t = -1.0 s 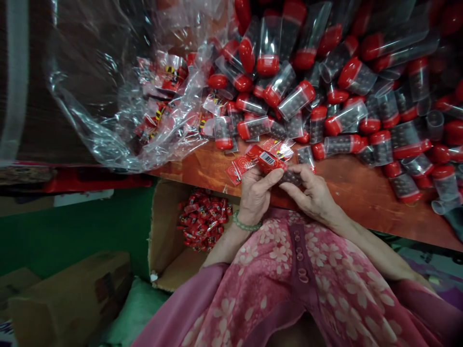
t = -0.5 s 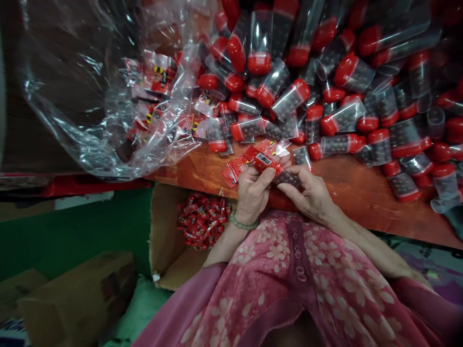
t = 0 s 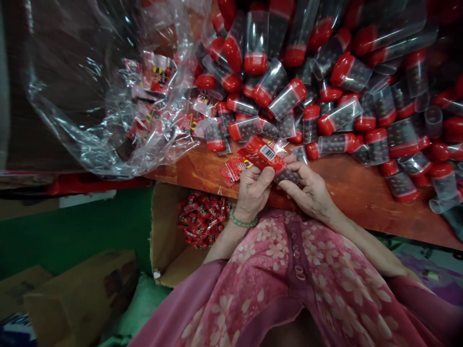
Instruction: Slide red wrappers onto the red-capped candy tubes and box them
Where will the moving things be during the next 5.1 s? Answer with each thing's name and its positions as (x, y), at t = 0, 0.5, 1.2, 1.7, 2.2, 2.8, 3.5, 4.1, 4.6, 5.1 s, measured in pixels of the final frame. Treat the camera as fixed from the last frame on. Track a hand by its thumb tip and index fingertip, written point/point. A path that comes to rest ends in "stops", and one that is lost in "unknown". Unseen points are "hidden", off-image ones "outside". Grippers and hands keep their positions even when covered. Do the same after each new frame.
red-capped candy tube: (286, 174) (288, 178) (292, 192) (286, 185) (283, 174) (286, 180) (285, 174) (288, 166) (285, 170) (281, 170)
red printed wrapper sleeve: (263, 155) (274, 154) (273, 172) (265, 166) (265, 155) (267, 161) (274, 153) (280, 146) (278, 155) (270, 155)
left hand: (274, 165)/(282, 169) (264, 177)/(291, 170) (291, 189)/(283, 178) (280, 180)/(280, 175) (282, 170)/(281, 171) (273, 174)/(284, 162) (269, 166)/(272, 170) (276, 166)/(283, 157) (283, 163)/(298, 158) (275, 156)/(287, 165)
right hand: (279, 182)/(283, 176) (296, 185)/(290, 185) (305, 190)/(290, 208) (294, 182)/(291, 203) (293, 176)/(287, 196) (297, 174)/(291, 203) (300, 171)/(282, 190) (288, 176)/(286, 186) (286, 180)/(291, 193) (286, 183)/(284, 190)

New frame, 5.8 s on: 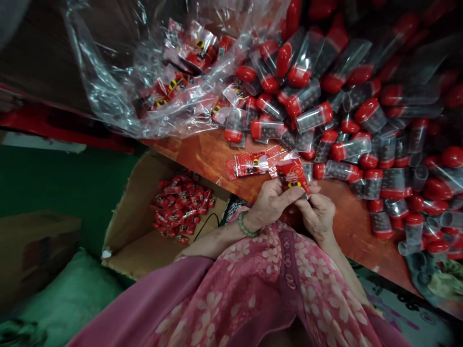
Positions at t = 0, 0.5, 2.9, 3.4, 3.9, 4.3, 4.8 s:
red printed wrapper sleeve: (294, 176) (297, 193) hidden hidden hidden hidden hidden
left hand: (305, 188)/(311, 192) (318, 213)/(314, 214) (409, 278)/(405, 276) (347, 241)/(345, 235) (261, 174)/(262, 160) (260, 172)/(259, 169) (255, 171)/(255, 167)
right hand: (293, 199)/(299, 213) (296, 216)/(296, 219) unknown

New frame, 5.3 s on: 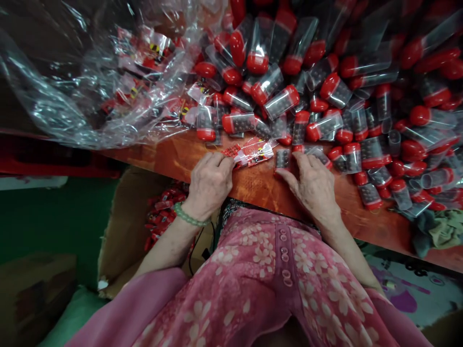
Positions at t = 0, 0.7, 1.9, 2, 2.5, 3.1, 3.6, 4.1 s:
red-capped candy tube: (283, 159) (275, 165) (284, 188) (284, 190) (283, 196) (277, 197) (281, 187) (275, 177)
red printed wrapper sleeve: (233, 154) (229, 160) (256, 190) (257, 191) (265, 196) (263, 196) (260, 184) (255, 158)
left hand: (233, 163)/(232, 168) (235, 167)/(235, 169) (267, 195)/(261, 193) (268, 196)/(262, 194) (274, 199)/(269, 198) (274, 201)/(270, 200) (275, 182)/(273, 171) (273, 164)/(279, 170)
right hand: (280, 169)/(291, 156) (280, 168)/(271, 160) (284, 196)/(277, 188) (285, 196)/(278, 190) (286, 199)/(280, 195) (279, 201)/(273, 198) (279, 191)/(274, 185) (278, 184)/(269, 177)

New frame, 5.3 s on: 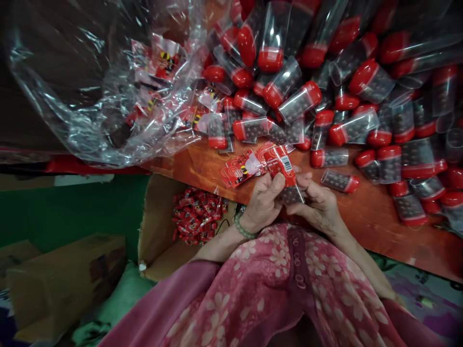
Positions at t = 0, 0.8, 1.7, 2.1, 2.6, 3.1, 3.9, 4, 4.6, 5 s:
red printed wrapper sleeve: (279, 164) (294, 181) hidden hidden hidden hidden hidden hidden hidden hidden
red-capped candy tube: (339, 181) (339, 181) (339, 181) (339, 181) (339, 180) (351, 184) (337, 205) (335, 203) (324, 198) (310, 196)
red printed wrapper sleeve: hidden hidden hidden (281, 157) (291, 183) (289, 182) (292, 203) (292, 203) (290, 203) (293, 213)
left hand: (285, 172)/(296, 172) (297, 193)/(308, 199) (187, 215)/(171, 206) (284, 182)/(291, 167) (290, 186)/(287, 189) (289, 189)/(288, 191) (301, 212)/(294, 207) (300, 211)/(293, 207) (302, 208)/(295, 205) (308, 216)/(308, 212)
right hand: (285, 210)/(283, 193) (284, 209)/(298, 205) (285, 163)/(276, 157) (290, 178)/(284, 169) (326, 186)/(325, 173) (331, 189)/(338, 181) (340, 211)/(350, 199) (337, 209)/(348, 197) (322, 200)/(326, 190) (309, 191)/(310, 178)

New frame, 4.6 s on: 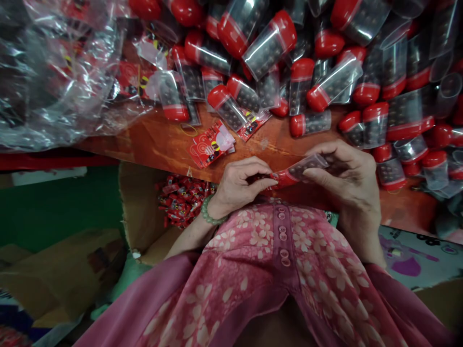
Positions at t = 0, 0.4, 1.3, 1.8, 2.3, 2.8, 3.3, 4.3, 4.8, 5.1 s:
red-capped candy tube: (302, 170) (287, 169) (286, 170) (297, 160) (274, 150) (269, 140) (276, 139) (279, 142) (253, 172) (154, 210)
red printed wrapper sleeve: (268, 179) (270, 189) (272, 177) (271, 161) (257, 137) (244, 115) (253, 111) (272, 135) (250, 176) (156, 212)
left hand: (281, 183)/(274, 180) (285, 190)/(288, 186) (294, 186)/(284, 183) (257, 167)/(276, 135) unknown
right hand: (300, 172)/(304, 161) (286, 164)/(288, 150) (286, 165)/(296, 160) (313, 149)/(312, 150) (280, 153)/(275, 158) (269, 152)/(268, 148) (273, 149)/(270, 148) (279, 172)/(288, 152) (260, 211)/(261, 178) (253, 172)/(259, 168)

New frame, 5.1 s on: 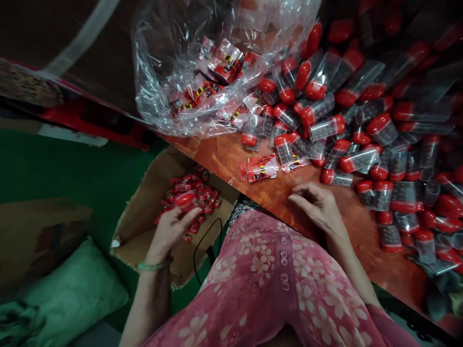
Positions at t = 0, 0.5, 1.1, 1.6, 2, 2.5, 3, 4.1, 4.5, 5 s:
red-capped candy tube: (284, 151) (284, 151) (284, 151) (284, 147) (314, 167) (300, 199) (294, 198) (304, 195) (305, 191) (300, 183)
red printed wrapper sleeve: (261, 169) (261, 168) (266, 163) (267, 163) (270, 166) (281, 193) (283, 195) (283, 179) (285, 173) (283, 161)
left hand: (202, 211)/(199, 212) (255, 186)/(256, 172) (267, 174)/(270, 174) (268, 169)/(268, 173) (277, 178)/(273, 176) (288, 200)/(287, 197) (289, 200)/(288, 197) (294, 192)/(297, 199) (300, 187)/(303, 185) (298, 172)/(303, 177)
right hand: (289, 198)/(291, 197) (278, 175)/(269, 166) (278, 174)/(276, 171) (278, 156)/(285, 149) (303, 176)/(303, 164) (301, 204)/(295, 194) (296, 204)/(284, 195) (295, 201)/(291, 190) (296, 196)/(302, 191) (293, 191)/(294, 183)

